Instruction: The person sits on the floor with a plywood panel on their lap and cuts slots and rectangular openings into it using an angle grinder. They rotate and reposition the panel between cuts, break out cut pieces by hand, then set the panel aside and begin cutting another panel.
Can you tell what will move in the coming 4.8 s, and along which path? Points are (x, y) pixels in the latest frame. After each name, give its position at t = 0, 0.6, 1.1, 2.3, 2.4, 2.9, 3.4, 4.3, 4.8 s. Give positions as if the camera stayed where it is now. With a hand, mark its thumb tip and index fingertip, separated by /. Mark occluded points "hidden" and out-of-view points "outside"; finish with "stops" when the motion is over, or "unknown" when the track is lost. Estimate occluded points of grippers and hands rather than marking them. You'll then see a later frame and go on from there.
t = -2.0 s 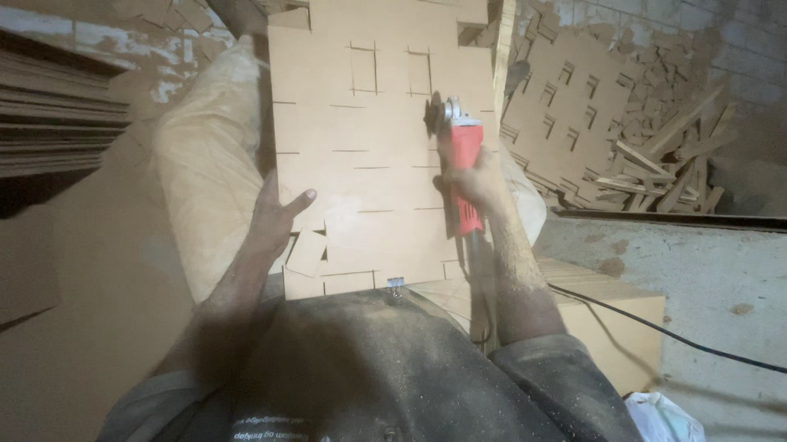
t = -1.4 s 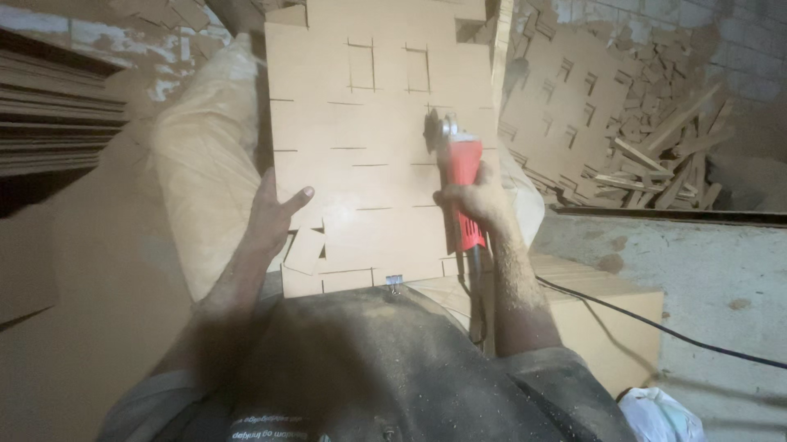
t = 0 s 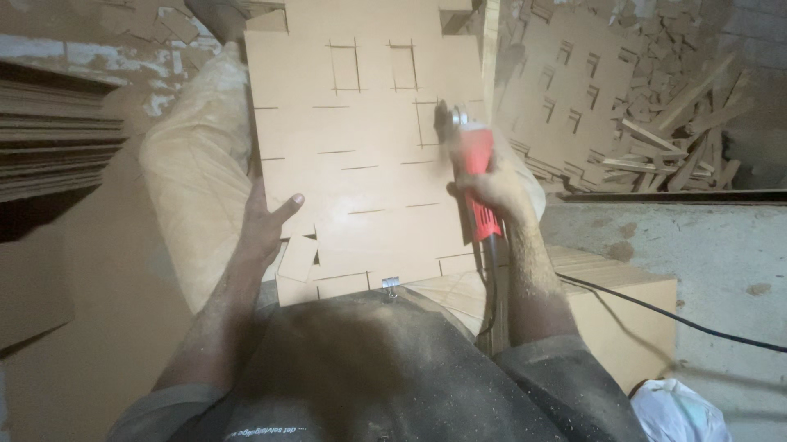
red angle grinder: (475, 166) (501, 152) (498, 155) (535, 192) (528, 192) (384, 159) (377, 139) (378, 163) (406, 131)
slotted plywood panel: (366, 135) (364, 135) (361, 138) (369, 132) (377, 121) (407, 108) stops
metal binder clip: (390, 285) (380, 286) (378, 289) (407, 285) (421, 272) hidden hidden hidden hidden
small rectangular plywood offcut: (343, 285) (332, 286) (330, 290) (359, 291) hidden hidden hidden hidden hidden
left hand: (301, 198)/(287, 170) (291, 198)/(277, 164) (289, 200)/(275, 169) (308, 214)/(309, 192) (323, 205)/(325, 186) (354, 188)/(361, 190) (369, 183)/(372, 187) (370, 183)/(377, 181) (363, 184)/(373, 184)
right hand: (448, 182)/(462, 141) (488, 168)/(493, 144) (477, 175)/(490, 146) (515, 215)/(525, 184) (508, 215)/(518, 185) (371, 187)/(378, 161) (359, 167)/(367, 140) (359, 189)/(362, 168) (392, 153)/(395, 121)

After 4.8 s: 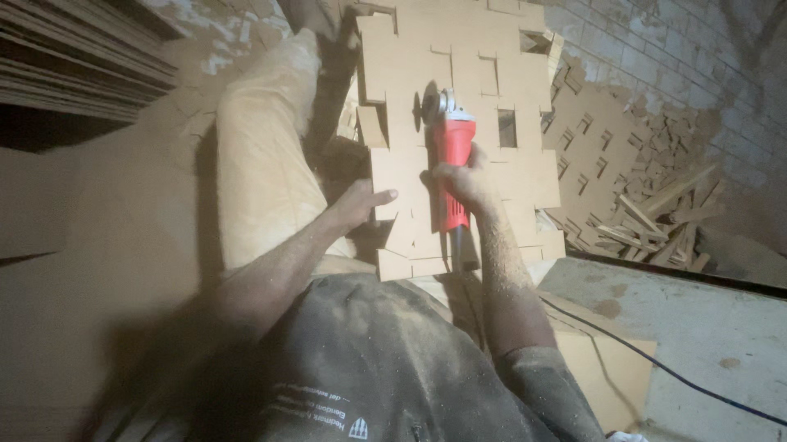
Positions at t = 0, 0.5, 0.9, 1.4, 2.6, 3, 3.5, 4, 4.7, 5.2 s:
red angle grinder: (453, 152) (449, 154) (449, 165) (473, 159) (471, 190) (466, 215) (463, 214) (463, 226) (483, 217) (477, 218)
left hand: (400, 189)/(406, 192) (402, 191)/(407, 193) (400, 191)/(402, 199) (398, 190)/(400, 198) (389, 188)/(394, 184) (386, 189)/(390, 191) (386, 190)/(390, 194) (388, 190)/(392, 195) (382, 190)/(385, 194) (381, 193)/(381, 199)
right hand: (435, 168)/(443, 140) (423, 173)/(441, 148) (424, 188)/(428, 153) (451, 179)/(478, 149) (446, 204)/(458, 178) (448, 232)/(459, 206) (438, 233)/(462, 204) (441, 248)/(452, 216) (465, 232)/(476, 206) (455, 236)/(475, 210)

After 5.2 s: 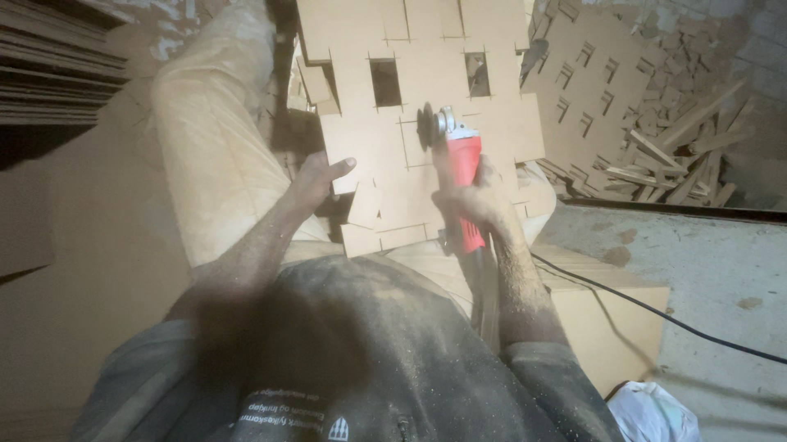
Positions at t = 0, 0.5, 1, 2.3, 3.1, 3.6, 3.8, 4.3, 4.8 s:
red angle grinder: (461, 172) (471, 197) (475, 169) (496, 175) (491, 172) (491, 184) (499, 195) (528, 216) (492, 199)
slotted plywood panel: (425, 81) (427, 81) (411, 80) (410, 80) (409, 82) (410, 82) (410, 81) (425, 83) (425, 83)
metal binder clip: (443, 235) (429, 235) (415, 236) (414, 235) (411, 237) (411, 236) (413, 235) hidden hidden
small rectangular plywood offcut: (402, 236) (400, 236) (370, 234) (368, 233) (365, 236) (366, 235) (368, 233) hidden hidden
left hand: (354, 158)/(358, 165) (351, 158)/(356, 159) (319, 148)/(327, 140) (319, 147)/(325, 139) (316, 149)/(322, 139) (317, 148)/(324, 141) (316, 146)/(324, 144) (435, 289)/(462, 248) (426, 270)/(443, 246)
right hand: (439, 195)/(459, 163) (449, 221)/(463, 186) (451, 197)/(475, 167) (469, 202)/(492, 183) (466, 196)/(486, 163) (469, 212)/(479, 195) (479, 214)/(494, 182) (504, 230)/(508, 209) (467, 215)/(474, 191)

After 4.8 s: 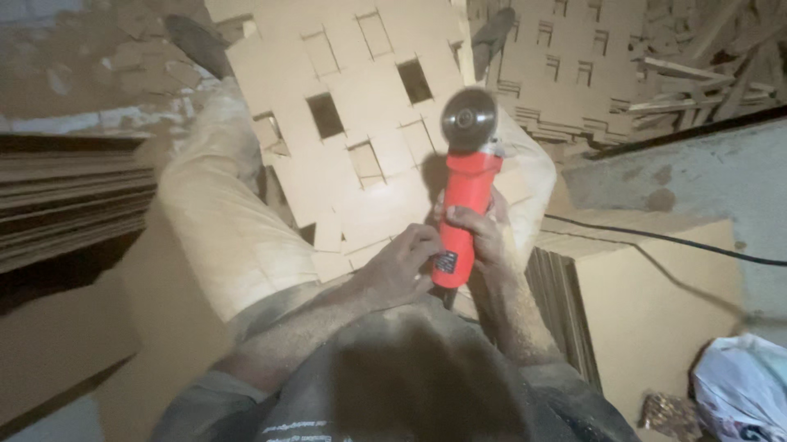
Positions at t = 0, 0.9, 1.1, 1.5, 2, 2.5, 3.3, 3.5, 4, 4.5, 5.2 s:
red angle grinder: (466, 190) (609, 350) (639, 337) (663, 324) (657, 317) stops
slotted plywood panel: (369, 102) (386, 107) (384, 105) (380, 106) (379, 108) (374, 115) (368, 116) (365, 116) (366, 111) stops
small rectangular plywood offcut: hidden (377, 260) (379, 260) (375, 259) (378, 259) (370, 266) (359, 262) (363, 261) (372, 258) (354, 192) (351, 197)
left hand: (435, 276)/(442, 249) (308, 197)/(306, 193) (313, 198)/(313, 191) (314, 199)/(316, 196) (332, 201)/(341, 191) (322, 209)/(319, 194) (329, 197)/(329, 182) (341, 215)/(333, 189) (328, 199)/(328, 180) (328, 202)/(325, 179) (314, 202)/(322, 174)
right hand: (452, 213)/(454, 187) (594, 360)/(584, 323) (642, 340)/(629, 312) (627, 314)/(621, 326) (500, 254)/(512, 228) (481, 224)/(483, 215) (381, 274)/(372, 261) (371, 276)/(364, 254) (385, 261)/(386, 255) (351, 217)/(371, 189) (408, 196)/(422, 161)

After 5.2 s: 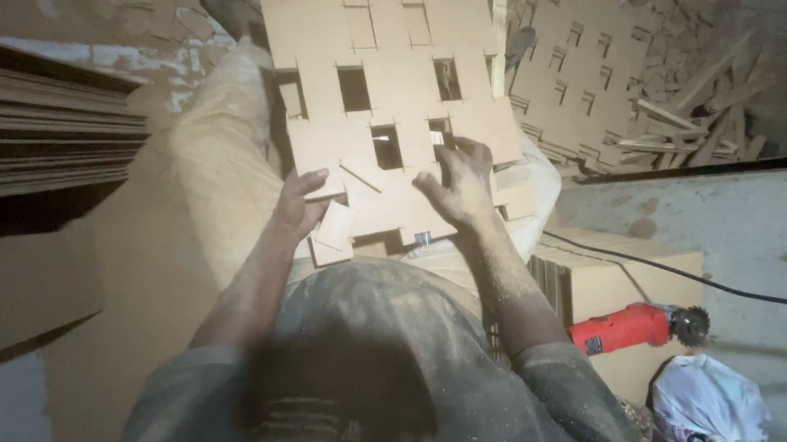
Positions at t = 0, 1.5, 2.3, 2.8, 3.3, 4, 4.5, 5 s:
slotted plywood panel: (397, 86) (398, 95) (387, 104) (386, 118) (389, 124) (390, 123) stops
metal binder clip: (423, 238) (562, 188) (565, 206) (553, 216) (553, 219) (550, 214) (553, 212) (561, 216)
metal binder clip: hidden (154, 38) (126, 74) hidden hidden (134, 68) (152, 64) (119, 60)
left hand: (324, 171)/(333, 145) (364, 149)/(319, 101) (349, 137)/(335, 99) outside outside (179, 155)/(150, 111) (120, 157)/(93, 145) (87, 39)/(90, 34)
right hand: (418, 182)/(437, 149) (389, 182)/(355, 90) (360, 194)/(336, 95) (354, 199)/(343, 98) (366, 205)/(341, 101) (386, 187)/(349, 104) (408, 150)/(361, 105) (368, 180)/(337, 107)

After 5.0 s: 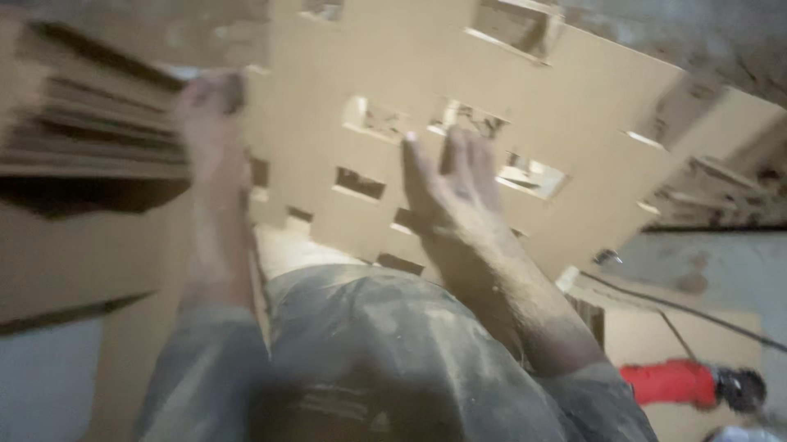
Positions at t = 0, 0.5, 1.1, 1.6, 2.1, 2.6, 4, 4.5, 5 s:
slotted plywood panel: (453, 153) (430, 160) (414, 180) (430, 173) (444, 165) (441, 166) (577, 117) (613, 139) (642, 157)
metal binder clip: (605, 257) (565, 220) (566, 227) (566, 231) (623, 243) hidden hidden hidden hidden
metal binder clip: (234, 88) (303, 202) (362, 300) (348, 292) (371, 275) (394, 273) (382, 275) (339, 302) (338, 302)
left hand: (215, 72)/(217, 68) (364, 193)/(380, 186) (368, 292)/(360, 311) (359, 271)/(363, 273) (378, 241)/(379, 258) (397, 273)/(394, 283) (386, 270)/(382, 285) (351, 279)/(343, 295) (350, 279)/(343, 299)
right hand: (420, 205)/(405, 138) (429, 203)/(410, 120) (553, 230)/(558, 224) (572, 229)/(570, 237) (638, 221)/(635, 220) (504, 271)/(498, 282) (546, 128)/(595, 80) unknown

